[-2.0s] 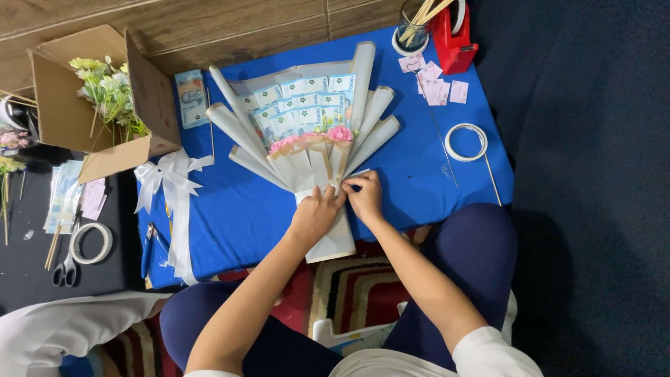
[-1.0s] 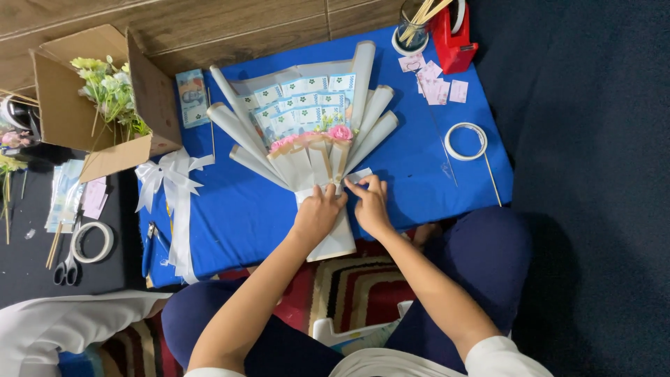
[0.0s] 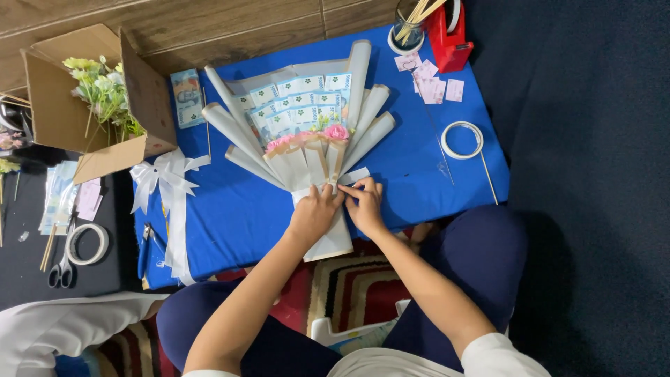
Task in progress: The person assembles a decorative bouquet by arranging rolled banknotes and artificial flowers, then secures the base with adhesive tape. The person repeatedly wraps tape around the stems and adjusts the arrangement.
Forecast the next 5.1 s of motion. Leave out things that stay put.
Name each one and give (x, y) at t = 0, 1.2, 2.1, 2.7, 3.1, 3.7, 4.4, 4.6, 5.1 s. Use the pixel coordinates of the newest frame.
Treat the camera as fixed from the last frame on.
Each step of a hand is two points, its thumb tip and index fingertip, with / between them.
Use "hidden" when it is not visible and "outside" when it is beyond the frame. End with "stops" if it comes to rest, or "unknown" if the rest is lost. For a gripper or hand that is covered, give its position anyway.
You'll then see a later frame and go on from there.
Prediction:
right hand: (349, 198)/(338, 188) (354, 182)/(358, 178) (346, 184)/(350, 179) (342, 184)/(342, 181) (340, 185)/(338, 181) (340, 186)/(339, 181) (338, 187)/(339, 182) (340, 185)/(341, 182) (350, 200)/(337, 189)

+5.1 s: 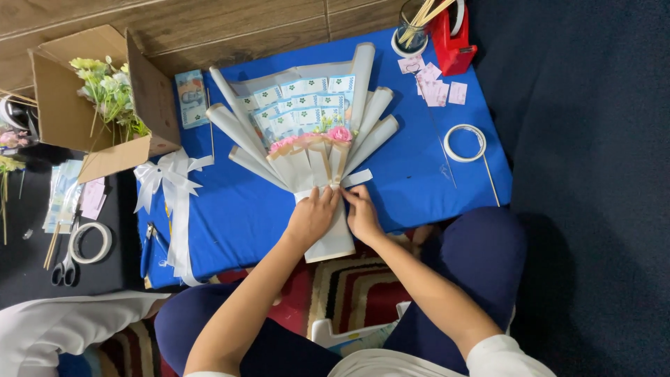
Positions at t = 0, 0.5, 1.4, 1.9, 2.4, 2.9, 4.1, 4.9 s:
wrapped banknote and flower bouquet: (310, 150) (310, 151) (309, 153) (310, 154) (310, 152) (313, 149) (281, 122) (285, 133)
white ribbon strip: (340, 185) (339, 186) (334, 189) (328, 190) (328, 190) (328, 189) (310, 191) (302, 200)
left hand: (327, 206)/(335, 192) (327, 204)/(336, 191) (326, 195)/(323, 191) (327, 196)/(291, 198) (328, 196)/(301, 202) (322, 185)/(305, 195) (313, 185)/(307, 183) (303, 192)/(308, 196)
right hand: (352, 202)/(339, 191) (355, 213)/(339, 191) (335, 193)/(338, 186) (332, 191)/(340, 185) (332, 191)/(340, 186) (336, 191)/(343, 185) (327, 190)/(332, 182) (310, 202)/(312, 190)

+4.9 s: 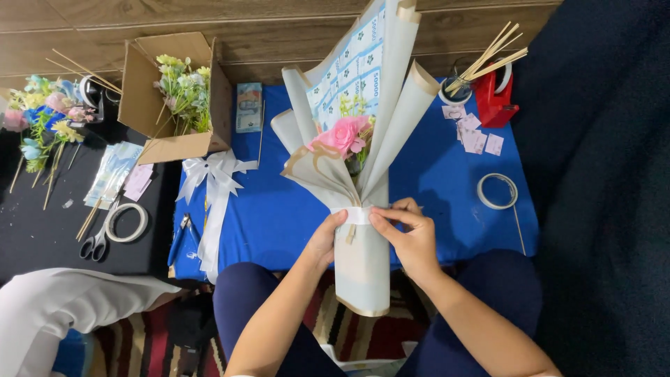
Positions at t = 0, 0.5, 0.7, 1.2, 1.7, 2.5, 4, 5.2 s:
wrapped banknote and flower bouquet: (354, 152) (358, 154) (356, 154) (352, 148) (350, 143) (344, 141) (340, 140) (337, 136)
white ribbon strip: (357, 216) (362, 220) (362, 220) (356, 215) (359, 207) (361, 199) (354, 203) (353, 199)
left hand: (355, 208)/(355, 213) (358, 209)/(356, 211) (357, 211)/(356, 211) (351, 210)/(352, 212) (353, 202)/(356, 207) (350, 196)/(356, 204) (340, 199)/(355, 202) (339, 197)/(353, 201)
right hand: (372, 217)/(375, 207) (381, 223)/(381, 214) (391, 217)/(385, 209) (385, 231)/(368, 210) (389, 222)/(371, 203) (407, 200)/(393, 188) (507, 101)/(509, 98) (508, 111)/(508, 106)

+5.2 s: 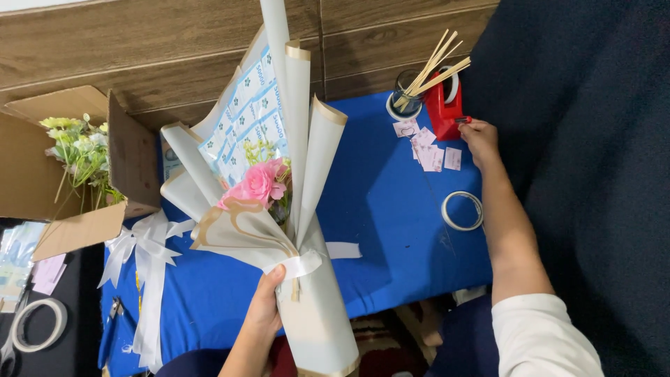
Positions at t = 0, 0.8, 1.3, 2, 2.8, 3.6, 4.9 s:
wrapped banknote and flower bouquet: (272, 194) (264, 194) (265, 204) (275, 205) (279, 208) (279, 205) (284, 208)
white ribbon strip: (301, 265) (300, 264) (303, 282) (309, 283) (308, 295) (297, 296) (310, 281)
piece of clear tape: (461, 124) (418, 144) (337, 293) (329, 294) (326, 296) (301, 310) hidden
left hand: (284, 268)/(303, 265) (285, 262)/(291, 250) (288, 276)/(290, 257) (296, 278)/(295, 253) (302, 287)/(293, 257) (293, 278)/(297, 263) (292, 279)/(296, 261)
right hand: (461, 127)/(460, 121) (419, 145)/(418, 136) (345, 293)/(352, 274) (330, 294)/(352, 278) (332, 297)/(350, 282) (311, 314)/(303, 310) (332, 267)/(329, 264)

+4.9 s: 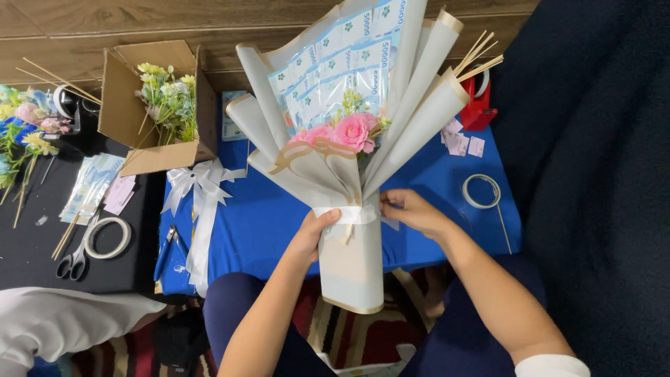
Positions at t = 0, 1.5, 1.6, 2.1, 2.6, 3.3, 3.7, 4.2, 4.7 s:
wrapped banknote and flower bouquet: (343, 149) (352, 177) stops
white ribbon strip: (355, 215) (361, 218) (362, 218) (363, 219) (373, 218) (368, 220) (366, 220) (360, 220) (355, 219)
left hand: (346, 204)/(343, 199) (359, 216)/(326, 219) (359, 217)/(326, 219) (357, 221)/(321, 217) (365, 226)/(371, 223) (379, 238)/(379, 224) (385, 246)/(378, 226) (380, 249)/(377, 222) (370, 242)/(370, 229)
right hand: (374, 206)/(370, 206) (373, 214)/(377, 211) (373, 214)/(377, 211) (376, 214)/(381, 213) (385, 215)/(390, 214) (387, 214)/(391, 211) (384, 216)/(387, 214) (376, 215)/(377, 214) (369, 219)/(371, 217)

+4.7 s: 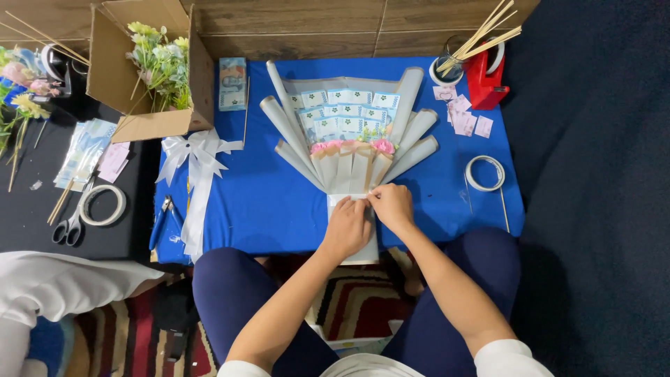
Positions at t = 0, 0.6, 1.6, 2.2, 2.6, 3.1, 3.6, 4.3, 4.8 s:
left hand: (367, 221)/(367, 208) (353, 216)/(357, 207) (347, 211)/(358, 199) (349, 216)/(360, 205) stops
right hand: (368, 197)/(370, 195) (366, 199)/(367, 206) (372, 216)/(364, 204) (361, 224)/(362, 208) (358, 226)/(361, 204) (356, 231)/(362, 213) (357, 231)/(362, 214) (366, 220)/(366, 211) (365, 202)/(363, 199)

